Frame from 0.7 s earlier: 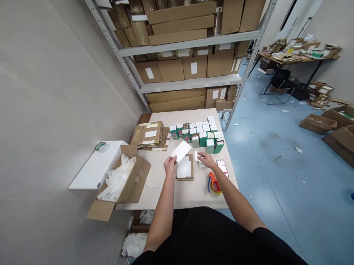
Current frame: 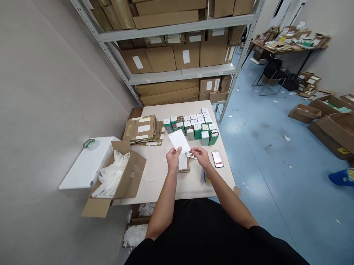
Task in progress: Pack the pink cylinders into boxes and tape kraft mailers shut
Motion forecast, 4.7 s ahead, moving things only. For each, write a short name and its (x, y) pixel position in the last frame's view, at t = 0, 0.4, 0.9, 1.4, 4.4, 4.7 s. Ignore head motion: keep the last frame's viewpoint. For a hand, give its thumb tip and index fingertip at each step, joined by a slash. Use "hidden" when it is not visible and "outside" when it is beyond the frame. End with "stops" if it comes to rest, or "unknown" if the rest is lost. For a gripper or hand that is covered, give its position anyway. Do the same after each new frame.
white shipping label: (179, 141) (181, 141) (181, 142) (182, 153) outside outside
left hand: (181, 147)/(180, 147) (183, 147)/(182, 148) (183, 147)/(182, 149) (189, 151)/(183, 146) outside outside

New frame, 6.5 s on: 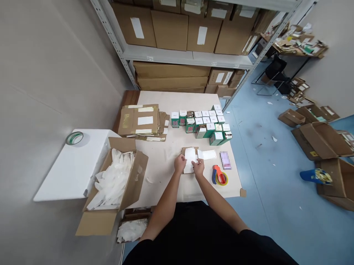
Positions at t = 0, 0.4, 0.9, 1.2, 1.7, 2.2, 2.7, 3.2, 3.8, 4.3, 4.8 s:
small taped kraft mailer box: (190, 160) (190, 160) (190, 160) (190, 160) (190, 160) (188, 161) (175, 161) (179, 158) (179, 180) outside outside
left hand: (186, 160)/(185, 160) (184, 159)/(183, 159) (183, 159)/(183, 157) (183, 159)/(183, 157) (185, 158)/(185, 153) (187, 162)/(186, 155) (177, 171)/(173, 161) (182, 170)/(172, 157) (188, 196)/(167, 184) outside outside
right hand: (192, 161)/(196, 161) (190, 160)/(194, 161) (190, 160)/(193, 161) (190, 160)/(192, 161) (191, 162)/(192, 162) (195, 167)/(196, 165) (179, 169)/(181, 162) (187, 168)/(187, 159) (192, 188)/(188, 175) outside outside

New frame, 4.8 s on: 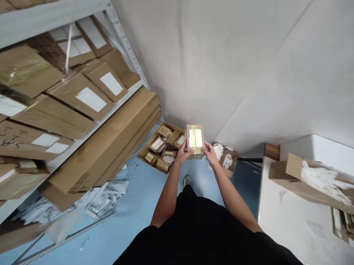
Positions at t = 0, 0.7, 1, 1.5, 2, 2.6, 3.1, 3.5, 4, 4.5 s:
small taped kraft mailer box: (195, 139) (158, 147) (158, 147) hidden hidden hidden hidden hidden hidden hidden
left hand: (194, 151)/(187, 139) (145, 143)/(143, 143) (177, 130)/(175, 127) (269, 161)/(266, 154) outside outside outside outside outside outside
right hand: (202, 148)/(202, 143) (168, 138)/(169, 132) (190, 136)/(192, 129) (279, 182)/(283, 176) outside outside outside outside outside outside

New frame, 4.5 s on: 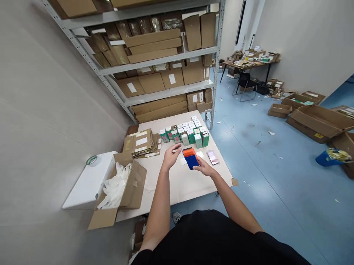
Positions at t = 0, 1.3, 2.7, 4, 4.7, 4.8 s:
orange and blue tape dispenser: (191, 158) (162, 157) (91, 186) (85, 184) stops
left hand: (182, 148)/(182, 145) (113, 158)/(104, 145) (60, 202)/(57, 198) (167, 143)/(167, 139) (162, 136)/(161, 132) (162, 136)/(160, 131)
right hand: (192, 167)/(190, 156) (153, 163)/(156, 159) (92, 186)/(89, 181) (179, 138)/(181, 134) (166, 136)/(165, 132) (164, 136)/(164, 131)

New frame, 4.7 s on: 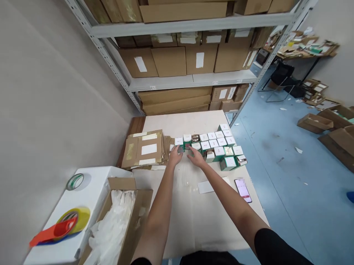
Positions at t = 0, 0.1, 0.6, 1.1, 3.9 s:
green and white product box: (179, 144) (179, 144) (175, 148) (179, 163) (188, 204)
left hand: (182, 152)/(180, 144) (181, 151)/(178, 142) (172, 153)/(171, 144) (171, 171)/(172, 162) (183, 220)/(184, 212)
right hand: (187, 156)/(187, 147) (185, 154)/(185, 145) (176, 153)/(175, 144) (180, 170)/(178, 161) (190, 218)/(188, 205)

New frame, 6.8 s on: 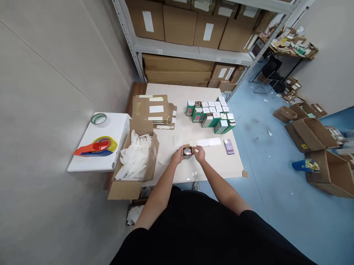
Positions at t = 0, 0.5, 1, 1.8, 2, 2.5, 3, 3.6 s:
pink cylindrical tumbler: (188, 152) (186, 150) (195, 142) (200, 139) (211, 139) (227, 138) (239, 146) (243, 147)
right hand: (193, 151)/(193, 149) (184, 155)/(188, 151) (194, 135)/(199, 131) (198, 134)/(195, 119) (198, 147)/(201, 119) (208, 145)/(218, 121) (218, 152)/(228, 128) (219, 156)/(231, 130)

